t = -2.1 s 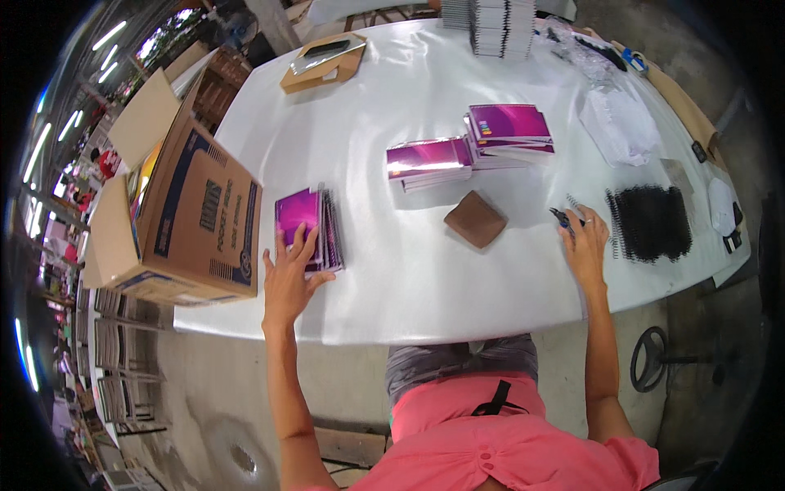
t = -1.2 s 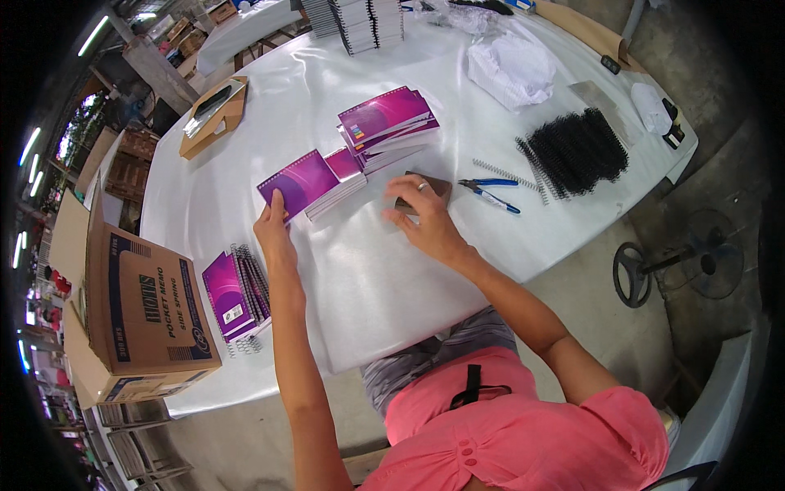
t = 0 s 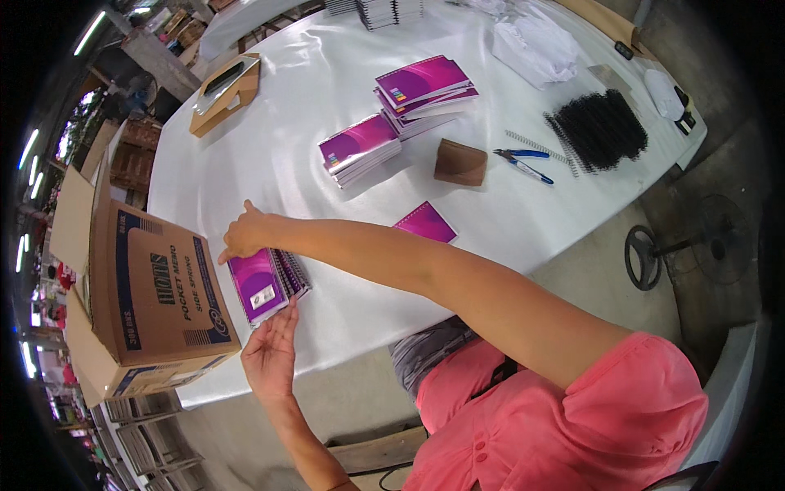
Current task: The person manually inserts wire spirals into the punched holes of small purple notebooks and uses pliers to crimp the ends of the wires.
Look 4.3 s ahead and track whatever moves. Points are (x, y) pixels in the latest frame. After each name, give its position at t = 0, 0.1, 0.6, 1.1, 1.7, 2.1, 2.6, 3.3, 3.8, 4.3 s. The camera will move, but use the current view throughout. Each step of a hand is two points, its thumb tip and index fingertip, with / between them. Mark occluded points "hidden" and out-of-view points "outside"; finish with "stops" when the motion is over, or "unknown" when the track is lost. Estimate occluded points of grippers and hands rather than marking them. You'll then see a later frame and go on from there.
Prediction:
small purple notebook: (426, 226) (426, 226) (426, 226) (426, 226) (445, 238) (490, 215) (488, 219) (529, 217) (534, 208) (546, 200)
black wire spiral: (538, 146) (538, 146) (538, 146) (538, 146) (538, 146) (538, 146) (538, 146) (556, 152) (527, 130) (563, 99)
left hand: (261, 326)/(274, 301) (259, 325)/(273, 299) (192, 288)/(207, 282) (223, 264)/(235, 263) (373, 257)/(329, 224) (402, 263)/(393, 233) (441, 245)/(401, 189) (446, 240)/(431, 204) (440, 241)/(421, 202) (438, 240)/(424, 205)
right hand: (216, 267)/(234, 249) (218, 272)/(236, 255) (272, 235)/(296, 219) (267, 264)/(279, 233) (411, 240)/(401, 234) (432, 251)/(421, 239) (418, 251)/(419, 236) (500, 151)/(498, 141) (512, 134)/(505, 133) (546, 91)/(532, 91)

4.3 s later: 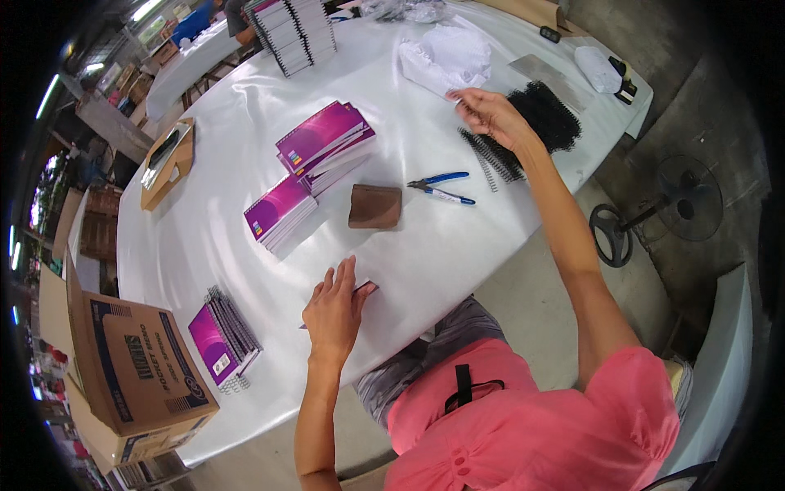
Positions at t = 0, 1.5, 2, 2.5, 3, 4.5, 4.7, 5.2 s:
brown rubber pad: (375, 207) (377, 204) (381, 270) (364, 283) (358, 278) (347, 272) stops
small purple notebook: (355, 296) (358, 310) (355, 311) (351, 302) (352, 302) (329, 309) (332, 315) (334, 276)
black wire spiral: (472, 114) (424, 284) (412, 276) (404, 275) (396, 282) (334, 304) (323, 315) (348, 275)
left hand: (369, 285)/(349, 254) (389, 310)/(382, 274) (367, 317)/(330, 262) (363, 309)/(321, 252) (354, 311)/(321, 265) (336, 314)/(305, 281) (333, 320)/(321, 292) (336, 307)/(326, 279)
right hand: (459, 107)/(446, 110) (404, 212)/(381, 216) (390, 281)/(362, 273) (365, 285)/(342, 282) (359, 284)/(336, 279) (330, 321)/(317, 294) (329, 323)/(318, 308) (444, 213)/(443, 186)

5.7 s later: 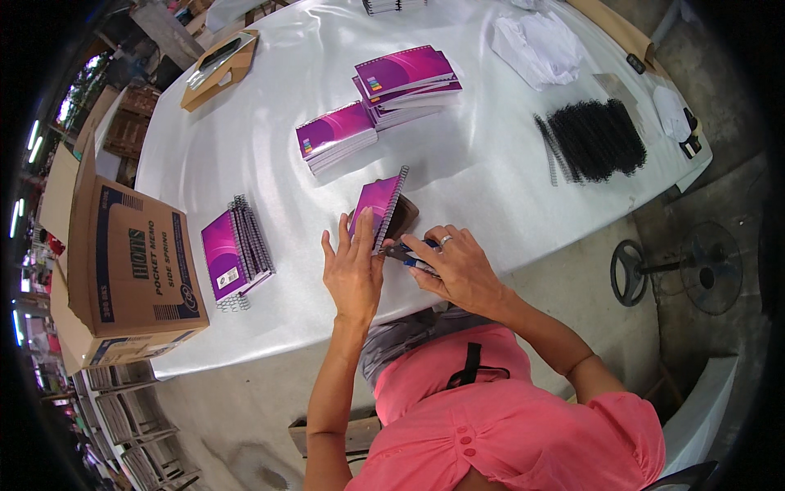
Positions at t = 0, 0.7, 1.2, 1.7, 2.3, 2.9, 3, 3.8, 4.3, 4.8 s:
blue-handled pliers: (413, 254) (477, 167) (488, 168) stops
small purple notebook: (377, 211) (193, 229) (217, 271) (225, 252) (218, 254) stops
small purple notebook: (335, 129) (335, 129) (335, 129) (333, 129) (343, 240) (384, 259) (382, 259) (399, 266) (397, 258) (386, 258)
black wire spiral: (391, 209) (200, 224) (205, 285) (244, 239) (238, 242) stops
black wire spiral: (549, 162) (549, 162) (549, 162) (549, 162) (549, 162) (549, 162) (549, 162) (549, 162) (555, 160) (433, 224)
left hand: (379, 248)/(369, 209) (217, 255)/(188, 235) (178, 277)/(166, 237) (219, 261)/(201, 247) (316, 231)/(331, 214) (370, 274)/(321, 223) (372, 273)/(316, 226) (398, 268)/(404, 234) (395, 259)/(404, 225) (399, 255)/(395, 212)
right hand: (415, 271)/(410, 236) (473, 181)/(473, 158) (249, 276)/(215, 244) (325, 159)/(308, 137) (372, 256)/(354, 235) (399, 263)/(409, 240) (396, 261)/(405, 240) (535, 126)/(543, 121) (548, 124)/(549, 123) (421, 239)/(417, 226)

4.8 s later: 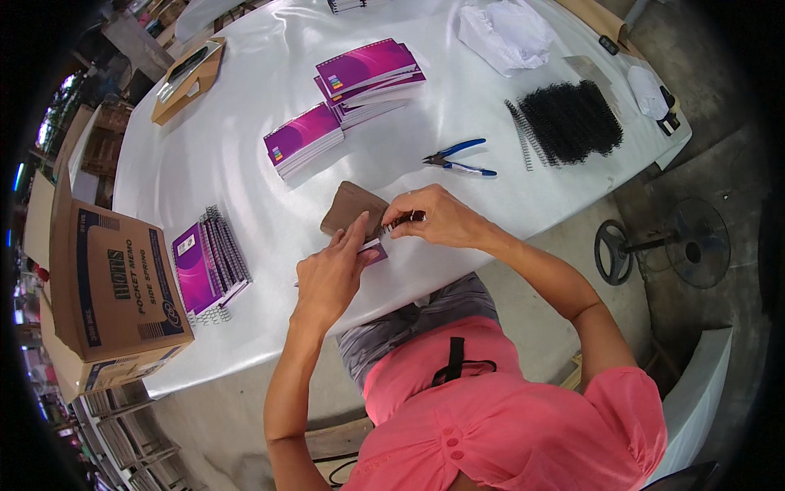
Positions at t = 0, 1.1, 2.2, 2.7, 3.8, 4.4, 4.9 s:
brown rubber pad: (353, 211) (354, 221) (357, 242) (355, 245) (333, 218) (325, 231) (314, 214)
small purple notebook: (361, 258) (355, 261) (354, 259) (361, 261) (348, 241) (349, 245) (348, 249)
black wire spiral: (405, 218) (407, 237) (401, 235) (417, 239) (378, 221) (358, 238) (347, 247)
left hand: (373, 253)/(366, 210) (374, 272)/(361, 221) (360, 266)/(321, 206) (358, 271)/(334, 219) (347, 253)/(294, 191) (349, 252)/(278, 208) (332, 254)/(281, 213)
right hand: (394, 235)/(389, 222) (377, 221)/(349, 217) (406, 214)/(351, 224) (391, 237)/(351, 238) (371, 204)/(322, 208) (345, 229)/(321, 224) (346, 218)/(325, 199)

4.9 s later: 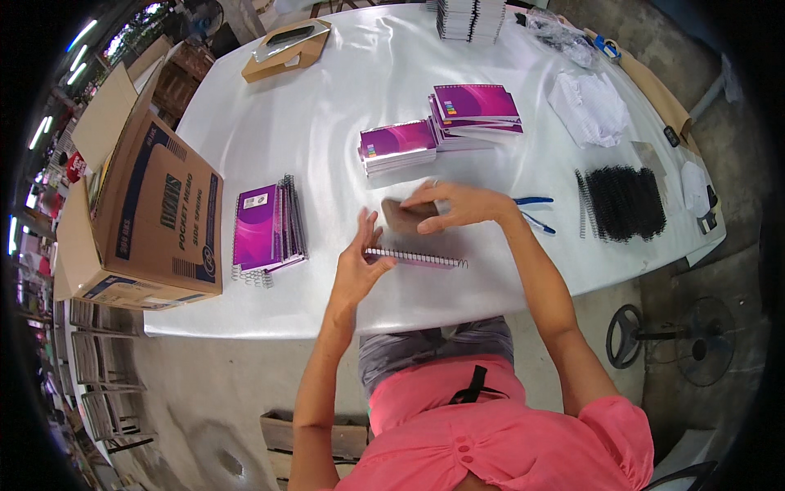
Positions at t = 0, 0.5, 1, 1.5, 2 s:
blue-handled pliers: (529, 210) (521, 209) (438, 256) (454, 269) (449, 267)
brown rubber pad: (410, 216) (424, 207) stops
small purple notebook: (411, 259) (412, 213) (427, 220) (428, 220) (420, 214)
black wire spiral: (416, 257) (418, 214) (434, 221) (430, 223) (425, 220)
left hand: (399, 259)/(359, 205) (408, 234)/(404, 193) (431, 255)/(419, 213) (421, 250)/(422, 206) (416, 247)/(421, 203)
right hand: (422, 231)/(405, 208) (521, 223)/(520, 196) (440, 254)/(434, 232) (436, 297)/(452, 248) (435, 294)/(451, 249)

